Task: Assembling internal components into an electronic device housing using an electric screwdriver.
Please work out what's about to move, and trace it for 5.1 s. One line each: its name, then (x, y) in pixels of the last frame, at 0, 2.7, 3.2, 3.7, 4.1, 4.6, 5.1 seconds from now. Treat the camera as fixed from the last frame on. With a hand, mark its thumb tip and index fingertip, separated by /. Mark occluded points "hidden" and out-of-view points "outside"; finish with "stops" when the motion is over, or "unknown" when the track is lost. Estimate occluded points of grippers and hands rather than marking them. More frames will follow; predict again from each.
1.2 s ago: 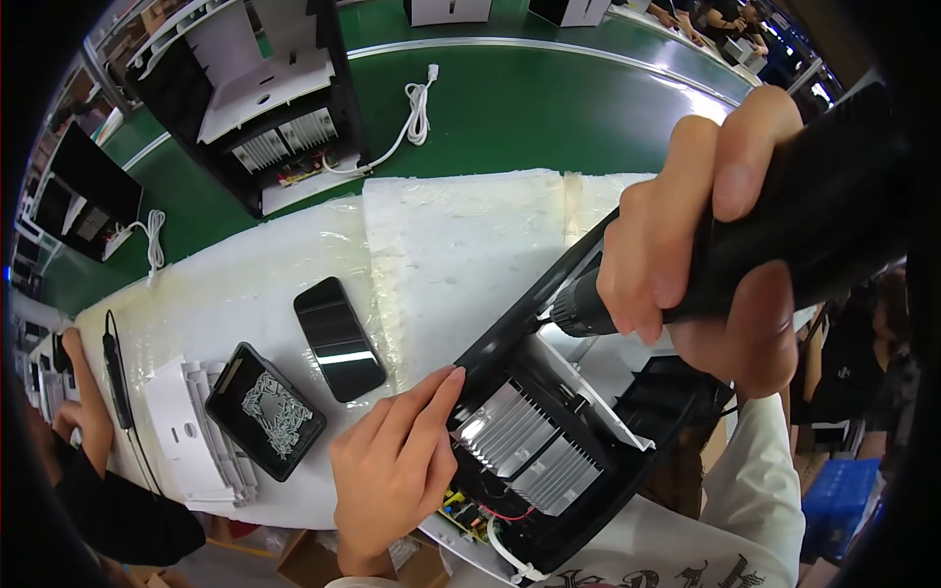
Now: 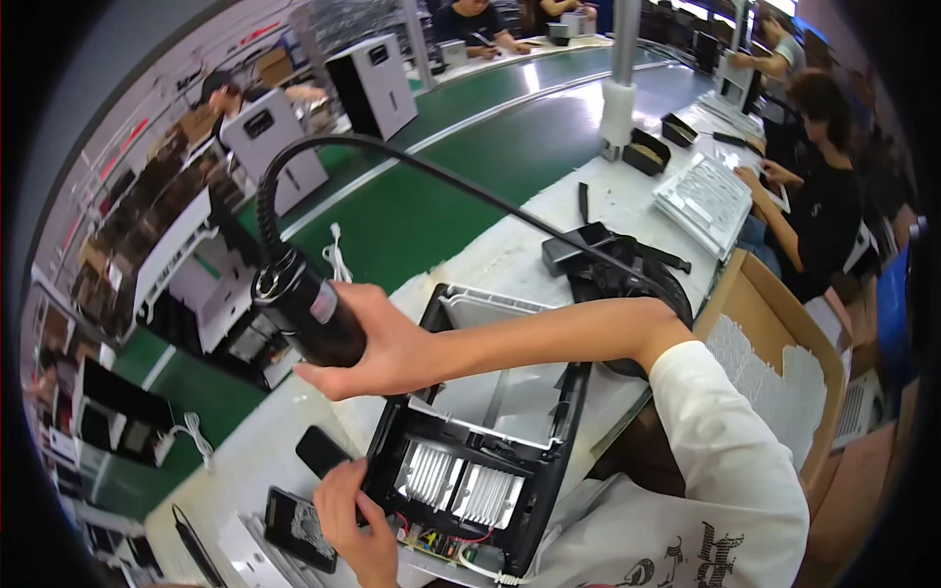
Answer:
black electric screwdriver: (312, 312) hidden hidden (653, 396) (649, 445) (599, 432) (572, 426)
black and white device housing: (478, 434) (425, 379) (425, 379) (447, 377) stops
left hand: (364, 493)/(366, 469) (415, 493)/(396, 486) (496, 490)/(443, 448) (549, 473)/(521, 478) stops

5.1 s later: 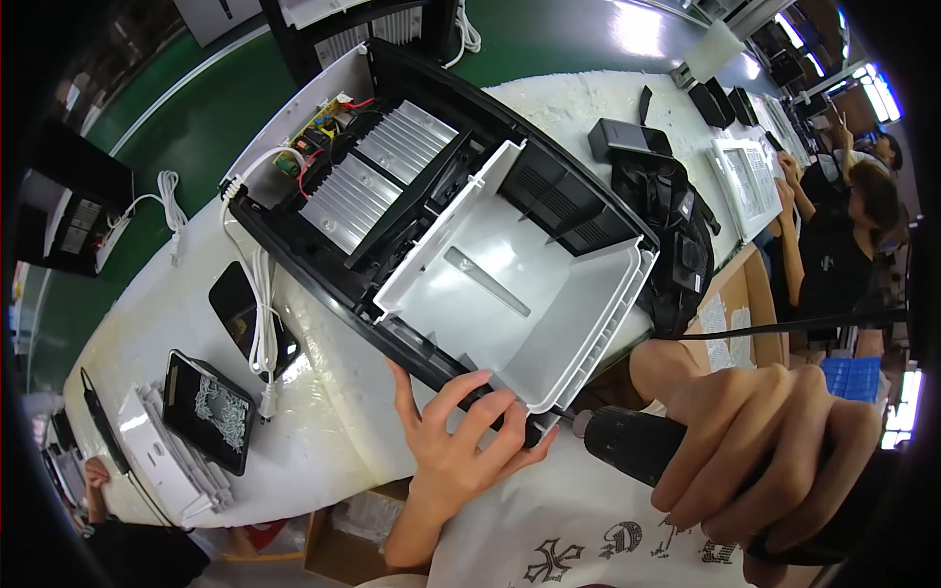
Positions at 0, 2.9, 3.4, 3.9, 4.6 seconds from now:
black electric screwdriver: (706, 470) hidden hidden hidden (831, 385)
black and white device housing: (441, 238) (438, 253) (438, 253) (424, 268) (425, 271)
left hand: (539, 427)/(513, 415) (435, 417)/(419, 409) (494, 402)/(475, 353) (451, 429)/(439, 440) (441, 441)/(434, 447)

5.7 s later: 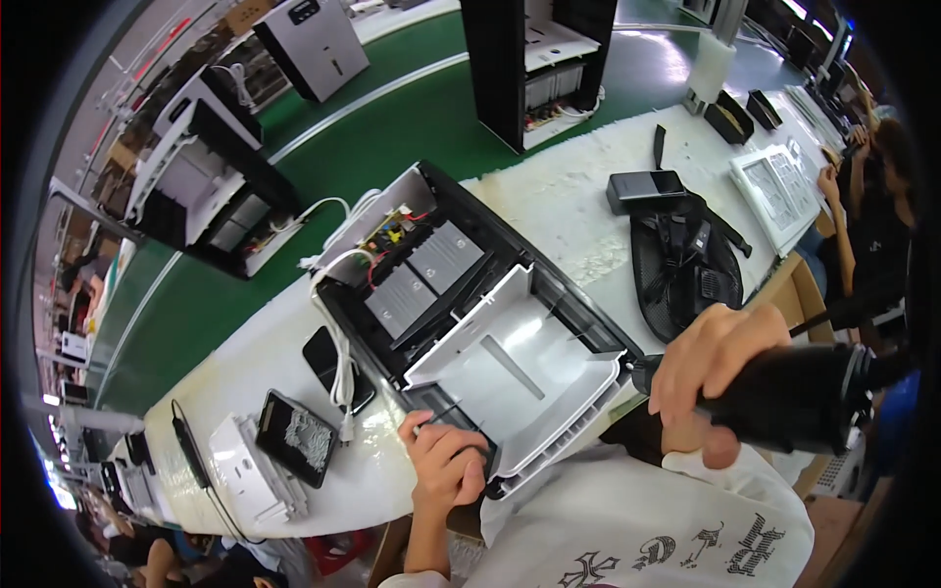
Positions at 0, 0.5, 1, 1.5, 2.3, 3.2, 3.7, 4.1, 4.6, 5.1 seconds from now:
black electric screwdriver: (765, 394) (762, 353) (873, 423) (859, 428) (758, 302) (501, 262) (497, 223) stops
black and white device housing: (470, 326) (468, 314) (500, 235) (358, 89) (361, 197) stops
left hand: (480, 455)/(475, 464) (540, 463)/(532, 425) (510, 175)/(480, 159) (323, 22)/(318, 28) (539, 152)/(528, 141) (419, 302)/(422, 288) (431, 325)/(431, 301) (434, 336)/(431, 304) stops
right hand: (683, 478)/(708, 389) (710, 437)/(695, 377) unknown

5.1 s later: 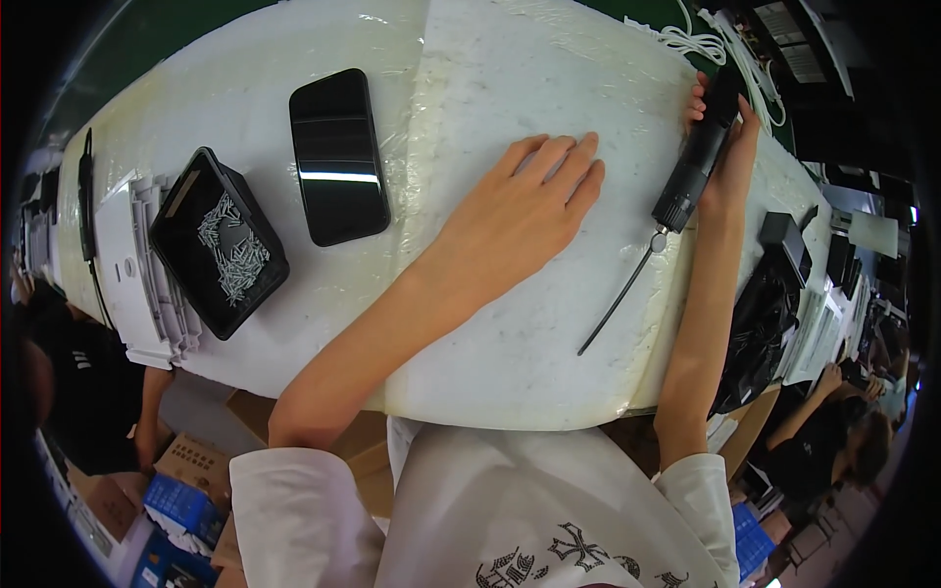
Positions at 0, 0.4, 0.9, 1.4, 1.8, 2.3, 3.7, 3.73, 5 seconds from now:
left hand: (547, 206)/(589, 166) (544, 206)/(589, 166) (557, 207)/(585, 165) (556, 207)/(583, 166) (567, 220)/(584, 201) (565, 221)/(572, 212) (560, 225)/(571, 220) stops

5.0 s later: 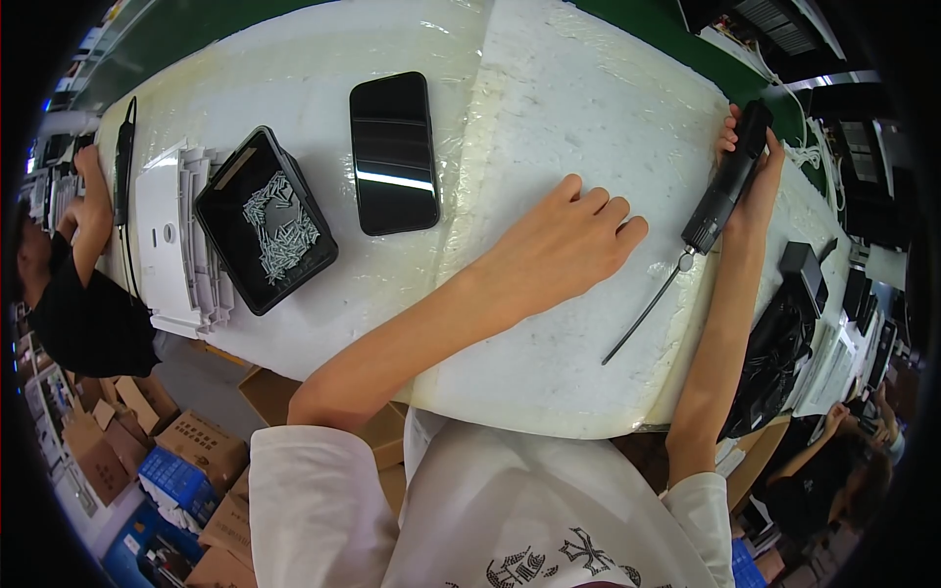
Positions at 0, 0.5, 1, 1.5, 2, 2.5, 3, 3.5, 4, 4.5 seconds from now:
left hand: (595, 240)/(608, 235) (594, 240)/(607, 236) (595, 241)/(608, 236) (606, 246)/(618, 241) (617, 254)/(624, 247) stops

